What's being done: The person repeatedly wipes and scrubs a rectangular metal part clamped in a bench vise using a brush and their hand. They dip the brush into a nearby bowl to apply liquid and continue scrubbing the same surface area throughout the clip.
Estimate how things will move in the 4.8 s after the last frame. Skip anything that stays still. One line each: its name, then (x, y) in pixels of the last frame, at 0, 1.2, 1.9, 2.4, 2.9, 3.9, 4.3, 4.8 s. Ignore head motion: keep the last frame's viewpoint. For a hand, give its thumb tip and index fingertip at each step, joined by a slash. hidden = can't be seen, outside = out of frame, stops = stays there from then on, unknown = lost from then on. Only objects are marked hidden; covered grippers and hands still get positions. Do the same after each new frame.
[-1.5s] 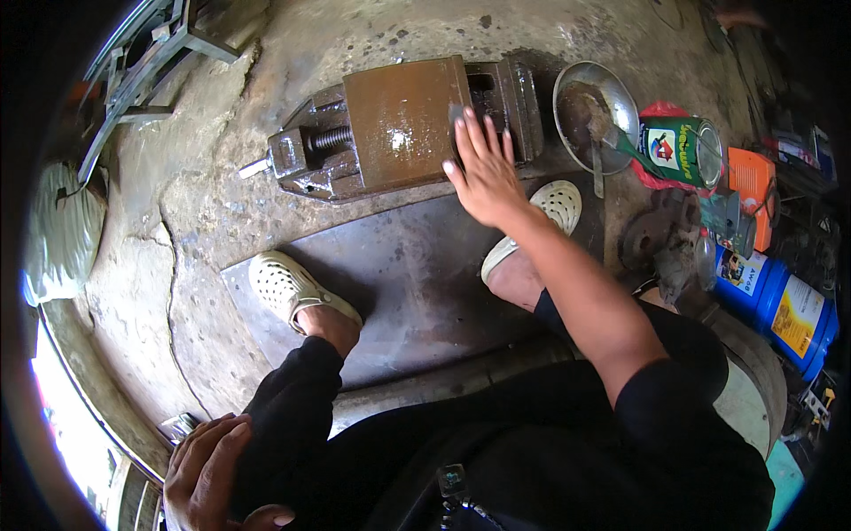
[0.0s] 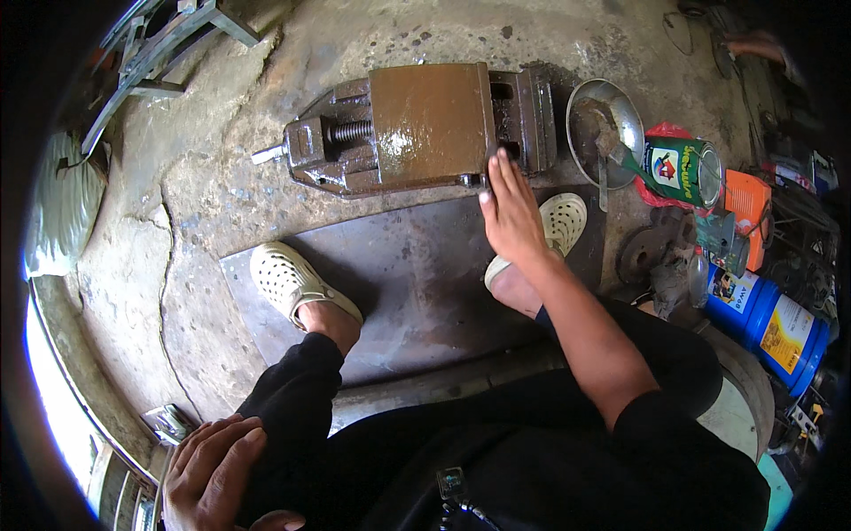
small sheet of sandpaper: (497, 162) (480, 66) (480, 157) (473, 156) (462, 135) (409, 84) (388, 102) (402, 75)
left hand: outside/(239, 426) outside/(262, 437) outside/(252, 441) (309, 530)/(252, 433) unknown
right hand: (479, 176)/(491, 143) (465, 108)/(478, 76) (458, 176)/(468, 139) (452, 180)/(459, 142) (441, 167)/(449, 127) (365, 153)/(389, 89) (365, 150)/(378, 87) (366, 135)/(387, 61)

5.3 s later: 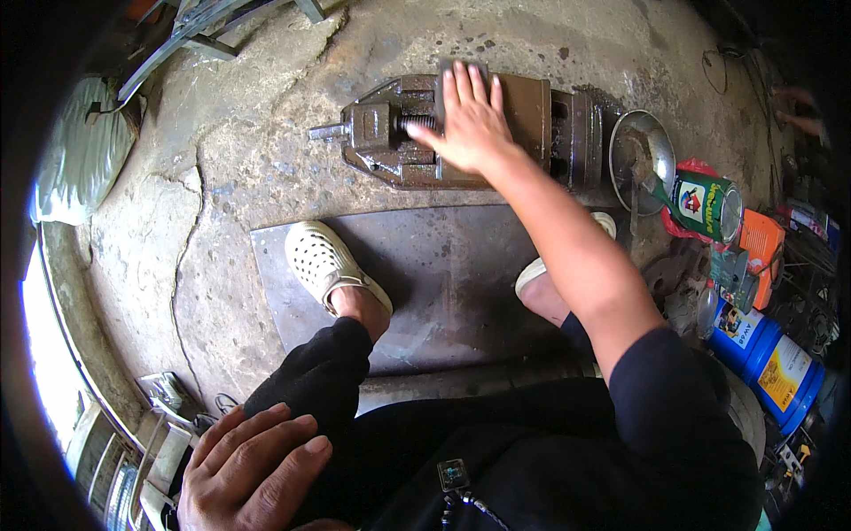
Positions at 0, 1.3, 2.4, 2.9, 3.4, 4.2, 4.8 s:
small sheet of sandpaper: (463, 84) (512, 119) (522, 152) (534, 111) (504, 145) (495, 145) (487, 93)
left hand: outside/(302, 434) outside/(283, 434) outside/(288, 436) outside/(296, 429) outside/(285, 428) outside/(285, 431) outside/(297, 442)
right hand: (409, 144)/(454, 80) (469, 173)/(507, 108) (536, 176)/(536, 163) (481, 143)/(525, 95) (465, 191)/(494, 127) (460, 183)/(486, 118) (440, 132)/(481, 72)

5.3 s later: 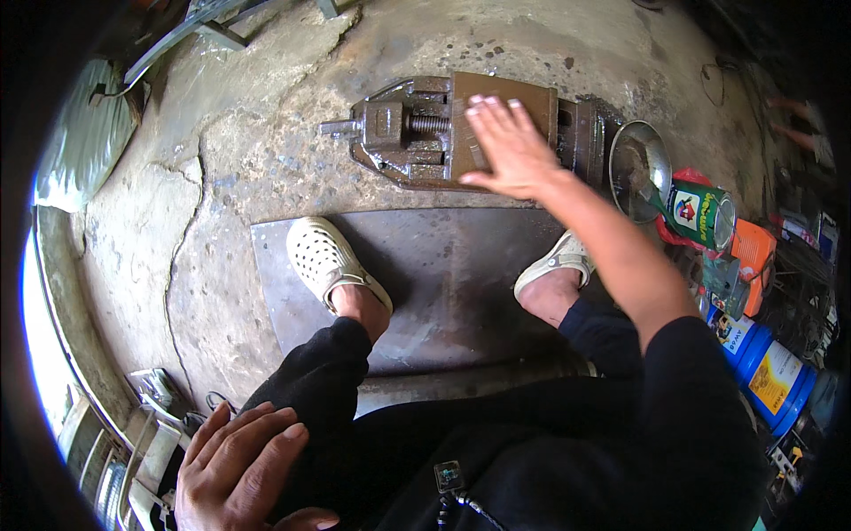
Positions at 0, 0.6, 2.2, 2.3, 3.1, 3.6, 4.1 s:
small sheet of sandpaper: (489, 119) (508, 97) (474, 148) (474, 156) (524, 154) (547, 120) (512, 128)
left hand: outside/(287, 422) outside/(333, 445) (361, 530)/(280, 415) (359, 527)/(276, 414) (399, 526)/(310, 413) outside/(414, 454) outside/(416, 450)
right hand: (458, 173)/(471, 105) (455, 135)/(502, 81) (442, 172)/(478, 107) (442, 187)/(473, 120) (479, 185)/(507, 126) (489, 171)/(527, 115) (486, 181)/(510, 117)

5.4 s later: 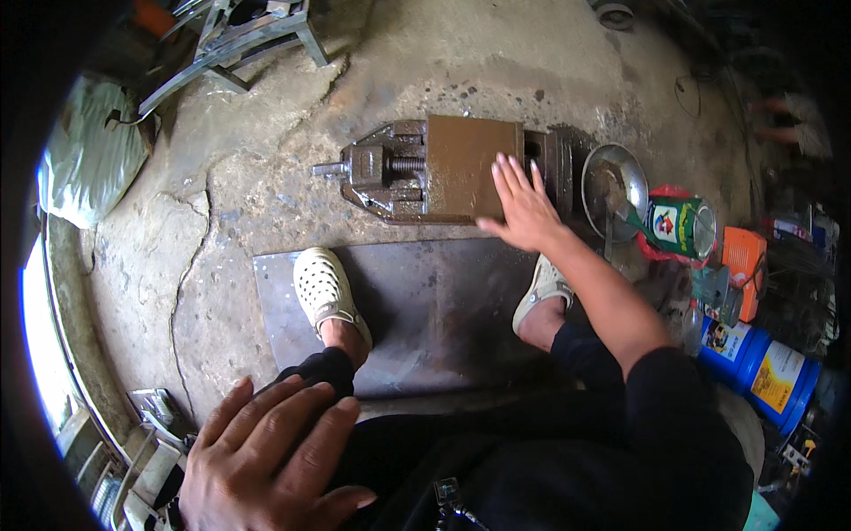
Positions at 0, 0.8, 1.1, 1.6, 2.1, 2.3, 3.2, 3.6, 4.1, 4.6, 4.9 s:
small sheet of sandpaper: (511, 178) (482, 132) (471, 169) (460, 132) (441, 170) (440, 140) (445, 123) (464, 121) (461, 166) (459, 191) (471, 151)
left hand: (402, 506)/(340, 407) (362, 495)/(355, 404) (378, 496)/(325, 398) (388, 495)/(337, 399) (394, 491)/(347, 390) (394, 491)/(350, 389) (407, 469)/(350, 359) (405, 465)/(347, 352) (388, 446)/(354, 334) (392, 446)/(369, 332) (393, 455)/(371, 344)
right hand: (465, 218)/(487, 161) (427, 156)/(474, 120) (425, 194)/(459, 143) (405, 183)/(441, 131) (388, 211)/(421, 154) (388, 186)/(422, 132) (389, 172)/(424, 126) (405, 163)/(444, 118) (407, 203)/(441, 157) (409, 219)/(438, 170) (416, 196)/(452, 146)

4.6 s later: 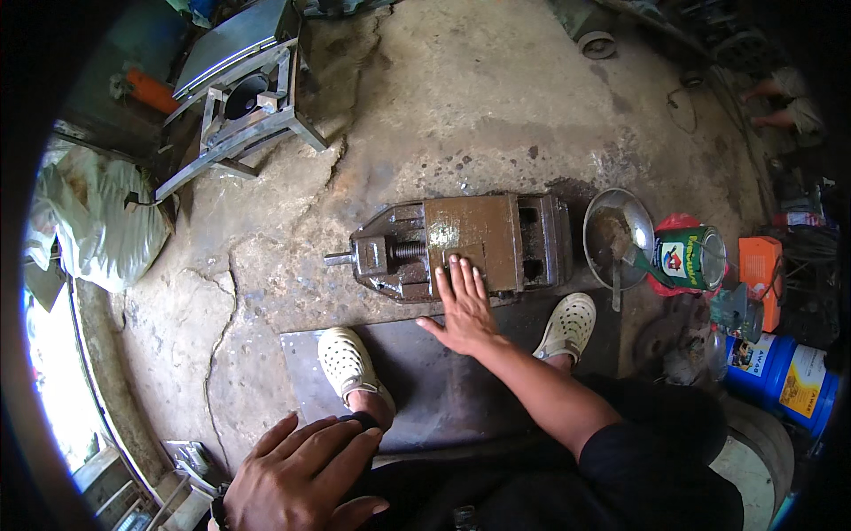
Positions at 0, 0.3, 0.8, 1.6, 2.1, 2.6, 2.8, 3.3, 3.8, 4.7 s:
small sheet of sandpaper: (463, 267) (469, 227) (476, 263) (495, 269) (511, 235) (506, 216) (510, 262) (511, 215) (490, 211) (453, 247)
left hand: (391, 511)/(370, 433) (392, 518)/(372, 441) (394, 514)/(374, 436) (399, 516)/(373, 439) (400, 523)/(370, 442) (403, 522)/(376, 444) (401, 521)/(371, 443) (407, 523)/(379, 445) (404, 526)/(382, 448) (400, 517)/(374, 441)
right hand: (417, 299)/(441, 248) (421, 278)/(451, 224) (426, 291)/(453, 238) (449, 294)/(474, 241) (467, 279)/(494, 228) (464, 270)/(490, 217) (469, 294)/(488, 239) (472, 267)/(496, 216) (443, 263)/(468, 211) (406, 292)/(429, 239)

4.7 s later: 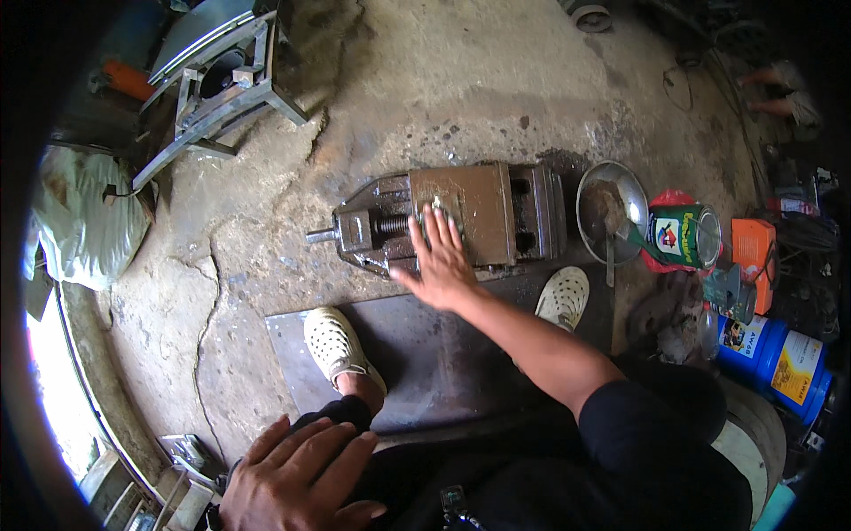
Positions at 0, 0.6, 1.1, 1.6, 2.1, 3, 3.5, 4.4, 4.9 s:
small sheet of sandpaper: (441, 220) (435, 213) (436, 190) (437, 196) (442, 232) (439, 238) (434, 196) (433, 177) (460, 239)
left hand: (396, 514)/(364, 435) (400, 516)/(373, 434) (401, 526)/(343, 445) (394, 517)/(359, 439) (377, 512)/(371, 433) (402, 511)/(384, 436) (400, 514)/(388, 440) (406, 517)/(396, 448) (402, 525)/(393, 454)
right hand: (393, 268)/(416, 212) (386, 255)/(410, 200) (387, 244)/(409, 187) (390, 255)/(416, 198) (398, 279)/(418, 221) (397, 276)/(414, 219) (393, 253)/(418, 199) (387, 233)/(415, 177) (432, 286)/(444, 232)

